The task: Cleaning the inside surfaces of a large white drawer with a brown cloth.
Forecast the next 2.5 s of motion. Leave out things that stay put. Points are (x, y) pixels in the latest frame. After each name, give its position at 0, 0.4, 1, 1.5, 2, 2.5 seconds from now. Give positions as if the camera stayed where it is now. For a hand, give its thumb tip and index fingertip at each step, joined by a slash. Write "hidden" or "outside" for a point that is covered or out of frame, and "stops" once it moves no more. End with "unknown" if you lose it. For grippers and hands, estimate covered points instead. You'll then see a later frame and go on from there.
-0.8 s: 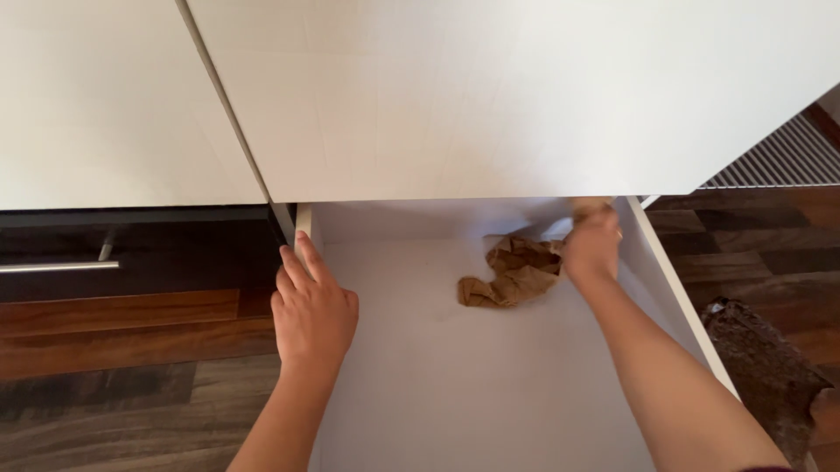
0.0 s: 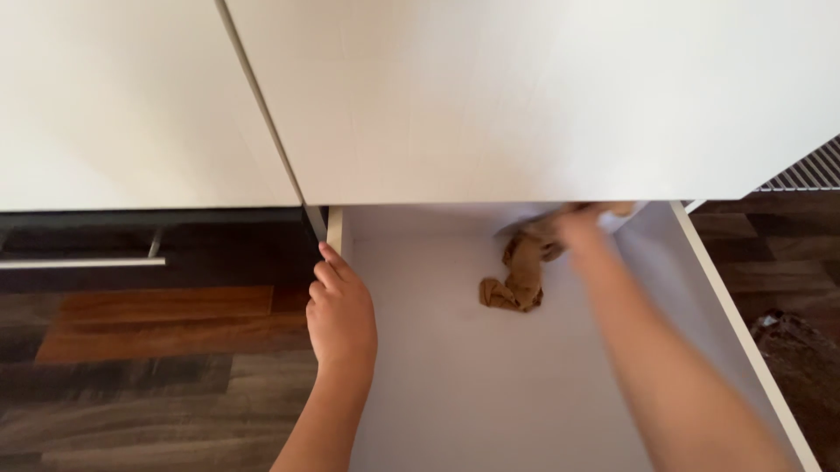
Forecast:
brown cloth: (526, 260) (517, 260) (524, 252) (522, 258) (478, 251) (434, 296)
right hand: (558, 209)/(581, 202) (512, 214)/(544, 199) (551, 208)/(586, 208) (551, 225)/(581, 210) (424, 212)/(437, 201) (456, 259)/(460, 254)

